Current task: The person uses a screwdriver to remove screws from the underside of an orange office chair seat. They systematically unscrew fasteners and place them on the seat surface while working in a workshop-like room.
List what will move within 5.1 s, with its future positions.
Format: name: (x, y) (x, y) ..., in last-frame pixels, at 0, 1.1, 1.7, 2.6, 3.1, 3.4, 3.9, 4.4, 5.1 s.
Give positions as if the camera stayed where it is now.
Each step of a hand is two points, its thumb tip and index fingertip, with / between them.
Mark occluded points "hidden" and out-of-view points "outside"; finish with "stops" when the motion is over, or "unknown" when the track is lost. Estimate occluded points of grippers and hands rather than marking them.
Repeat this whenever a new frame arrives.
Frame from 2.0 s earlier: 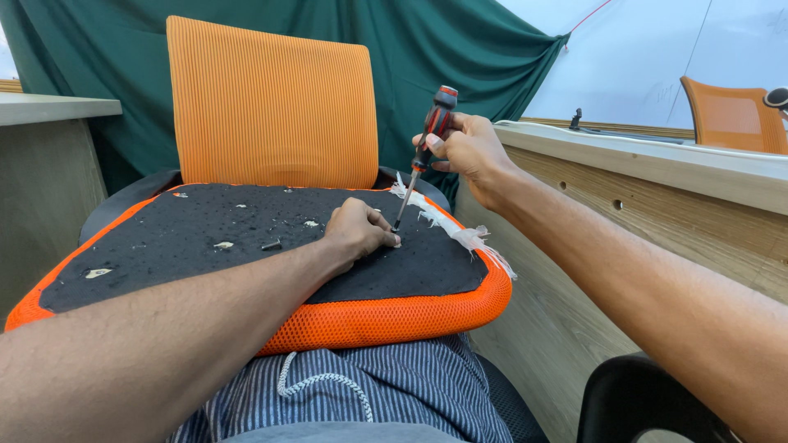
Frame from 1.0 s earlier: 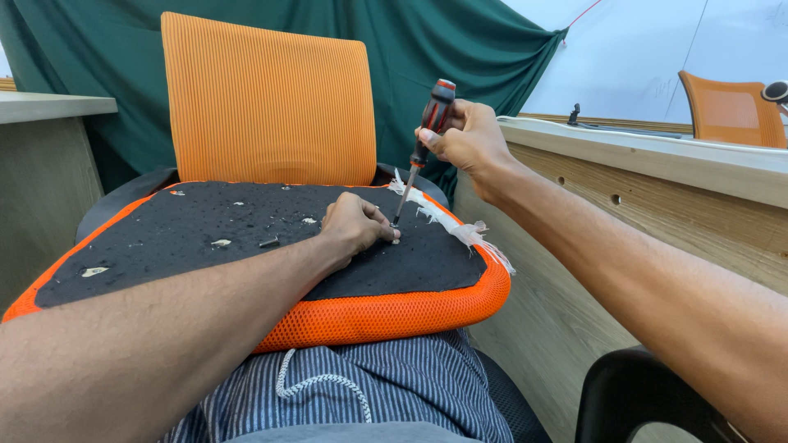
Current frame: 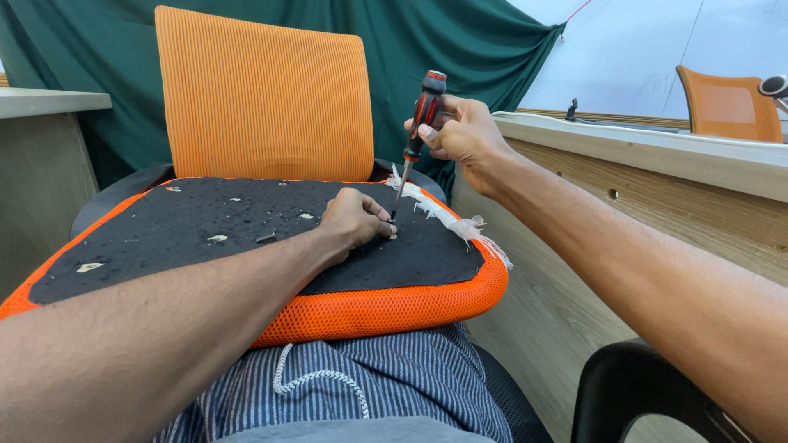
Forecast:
red and black screwdriver: (415, 140) (411, 139) (408, 138) (413, 138) (416, 139) (413, 138) (415, 138) (410, 139) (423, 125)
right hand: (414, 125)/(413, 107) (400, 128)/(410, 114) (408, 120)/(410, 104) (411, 122)/(412, 115) (410, 130)/(423, 119) (406, 122)/(414, 112) (411, 127)/(419, 115) (411, 122)/(407, 102) (423, 106)/(422, 101)

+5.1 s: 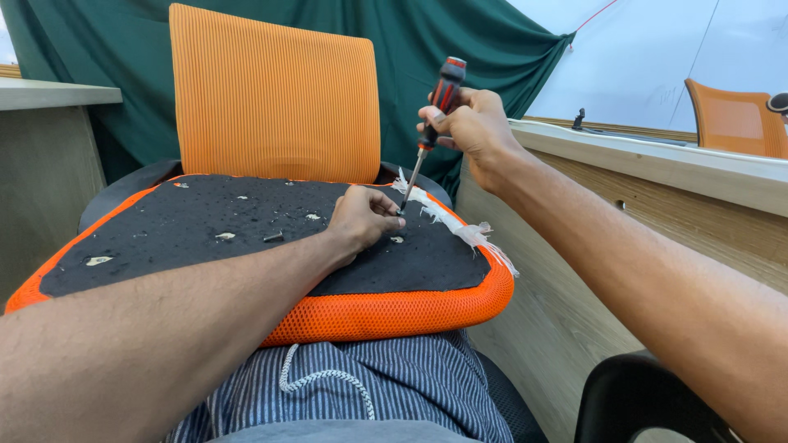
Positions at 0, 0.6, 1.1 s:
red and black screwdriver: (430, 130) (459, 225) (463, 217)
small black screw: (399, 215) (392, 230) (351, 223)
left hand: (400, 228)/(395, 219) (384, 232)/(382, 228) (342, 215)/(320, 216)
right hand: (430, 112)/(430, 106) (400, 199)/(417, 206) (424, 221)/(442, 209)

